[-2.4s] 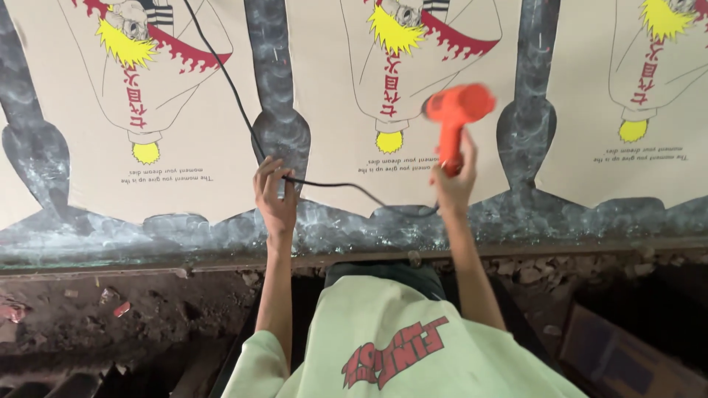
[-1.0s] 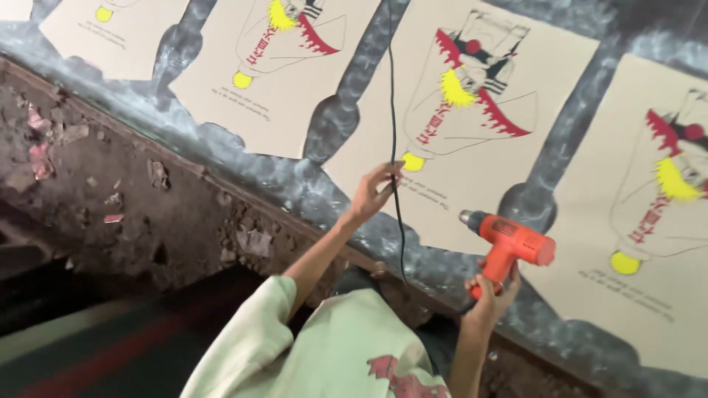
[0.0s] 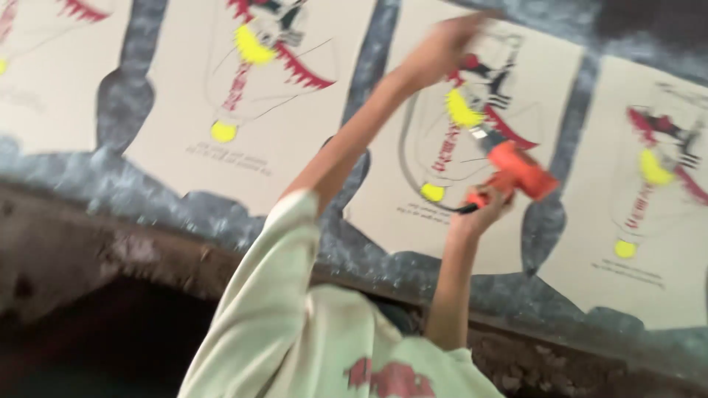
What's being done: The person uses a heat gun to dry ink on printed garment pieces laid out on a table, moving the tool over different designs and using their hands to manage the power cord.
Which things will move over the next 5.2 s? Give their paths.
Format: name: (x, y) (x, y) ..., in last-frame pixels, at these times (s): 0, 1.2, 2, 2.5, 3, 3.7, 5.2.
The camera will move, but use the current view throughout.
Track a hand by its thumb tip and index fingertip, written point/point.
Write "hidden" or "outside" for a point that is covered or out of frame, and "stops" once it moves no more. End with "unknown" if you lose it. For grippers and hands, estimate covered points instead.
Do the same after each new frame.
orange heat gun: (513, 172) (411, 217) (359, 194) (396, 231) (408, 206) (406, 171) hidden
black power cord: (405, 133) (262, 194) (260, 186) (265, 190) (269, 183) (267, 177) (284, 127)
left hand: (414, 44)/(417, 58) (259, 183)/(266, 187) (259, 188)/(265, 192) (267, 198)/(265, 195) (274, 190)/(271, 186) (267, 180)/(268, 178) (295, 128)/(291, 125)
right hand: (486, 188)/(517, 180) (389, 255)/(417, 230) (341, 234)/(365, 207) (361, 261)/(395, 243) (377, 240)/(409, 220) (388, 213)/(410, 184) unknown

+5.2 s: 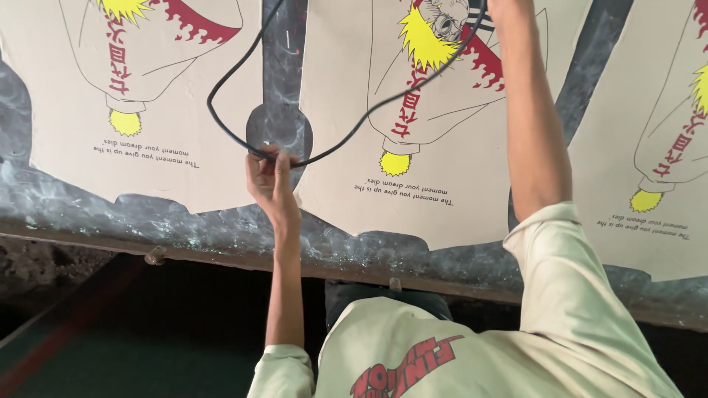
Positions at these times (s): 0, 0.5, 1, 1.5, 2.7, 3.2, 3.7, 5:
orange heat gun: hidden outside (461, 24) (427, 52) (454, 132) (538, 24) hidden (499, 231)
black power cord: (269, 157) (267, 167) (266, 178) (272, 181) (289, 194) (287, 179) (283, 189) (305, 177)
left hand: (283, 154)/(277, 151) (282, 166)/(279, 162) (277, 176)/(275, 170) (282, 181)/(284, 173) (294, 195)/(297, 184) (295, 182)/(289, 176) (270, 173)/(278, 184) (296, 133)/(305, 153)

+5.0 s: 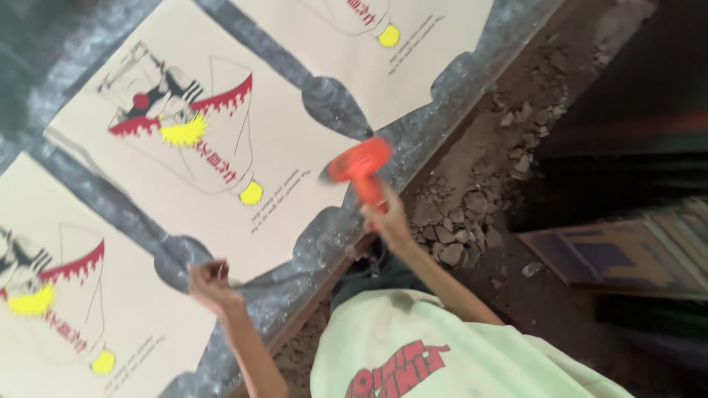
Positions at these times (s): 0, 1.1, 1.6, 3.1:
orange heat gun: (361, 167) (287, 187) (327, 157) (254, 200)
black power cord: (227, 283) (193, 305) (200, 298) (231, 301)
left hand: (188, 270)/(208, 272) (178, 297)/(198, 304) (191, 291)/(211, 299) (223, 295)/(244, 292)
right hand: (364, 211)/(371, 177) (312, 227)/(302, 190) (336, 205)/(337, 168) (292, 231)/(273, 198)

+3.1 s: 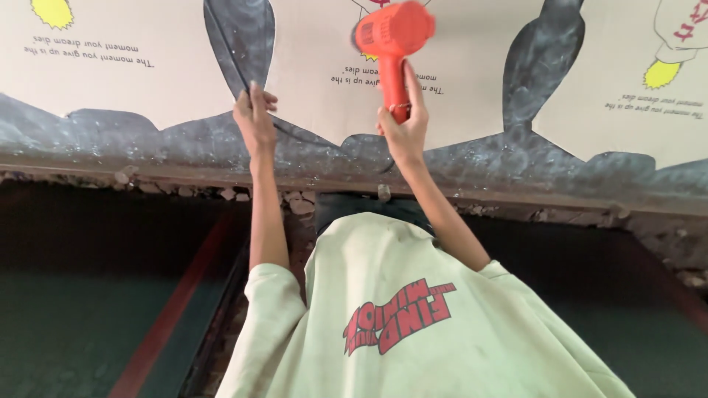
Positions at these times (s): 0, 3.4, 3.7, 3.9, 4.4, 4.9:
orange heat gun: (393, 40) hidden outside outside (430, 36) (416, 35)
black power cord: (251, 97) (235, 61) (224, 66) (211, 67) (227, 68) (251, 67)
left hand: (251, 85)/(269, 104) (237, 46)/(255, 69) (224, 52)/(248, 72) (212, 53)/(239, 74) (233, 60)/(256, 79) (262, 67)/(275, 87)

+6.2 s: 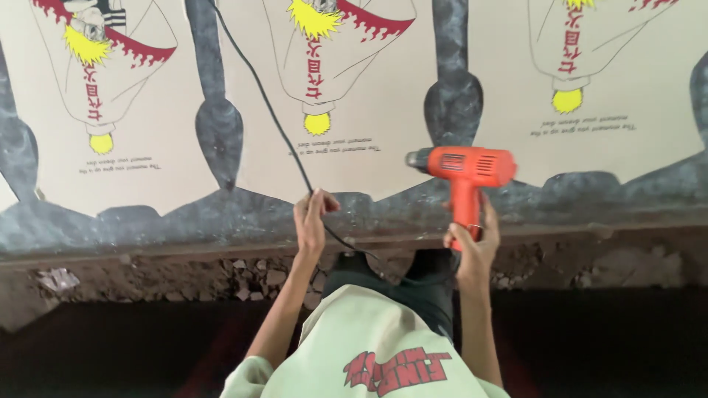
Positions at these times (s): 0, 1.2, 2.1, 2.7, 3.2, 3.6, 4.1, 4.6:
orange heat gun: (466, 175) (600, 85) (414, 149) (383, 153) (391, 144) (401, 164) (396, 131) (366, 134)
black power cord: (310, 190) hidden (260, 165) (256, 185) (247, 183) stops
right hand: (453, 225)/(481, 189) (548, 125)/(597, 97) (405, 203)/(430, 166) (372, 205)/(392, 168) (383, 194)/(403, 160) (384, 208)/(411, 179) (386, 183)/(409, 148) (364, 184)/(383, 148)

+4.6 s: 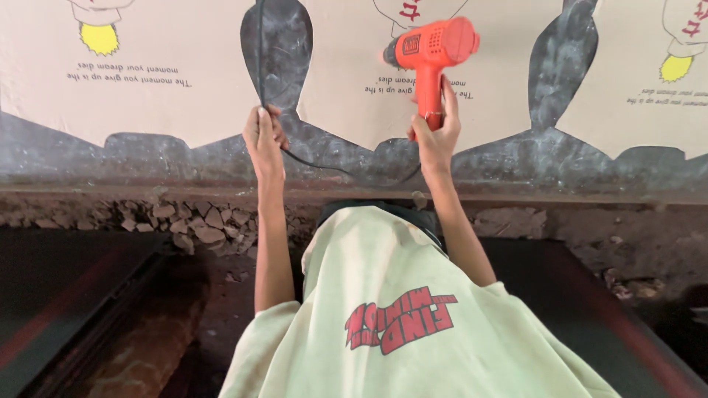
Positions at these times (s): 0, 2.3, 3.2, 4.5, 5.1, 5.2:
orange heat gun: (430, 53) outside outside outside outside outside
black power cord: (265, 111) (280, 67) (271, 61) (228, 73) (243, 114) (240, 110)
left hand: (261, 109)/(279, 116) (290, 56)/(276, 52) (291, 65)/(269, 53) (317, 138)/(314, 121) (297, 128)/(289, 119) (292, 125)/(283, 117)
right hand: (418, 117)/(446, 74) outside outside (388, 41)/outside outside outside

